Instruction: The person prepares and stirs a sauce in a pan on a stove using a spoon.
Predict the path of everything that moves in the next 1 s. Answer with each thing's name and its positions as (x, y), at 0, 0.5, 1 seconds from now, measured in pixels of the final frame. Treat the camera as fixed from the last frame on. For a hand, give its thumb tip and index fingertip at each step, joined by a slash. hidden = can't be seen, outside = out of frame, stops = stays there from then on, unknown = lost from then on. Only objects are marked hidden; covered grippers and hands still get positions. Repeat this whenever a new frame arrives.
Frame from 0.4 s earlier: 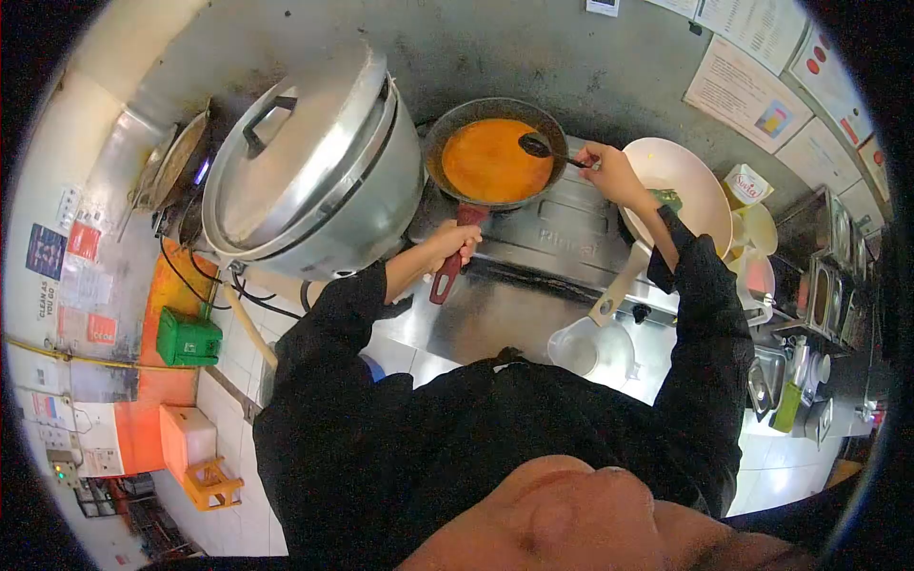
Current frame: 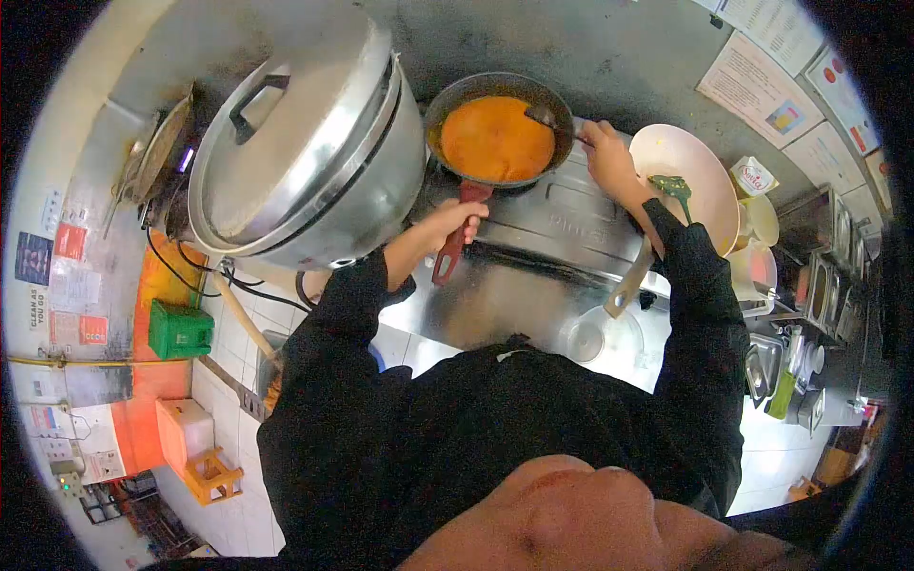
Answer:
left hand: (485, 207)/(478, 217) (475, 255)/(472, 259) (489, 249)/(483, 250)
right hand: (586, 146)/(583, 134) (576, 153)/(576, 139) (568, 135)/(570, 124)

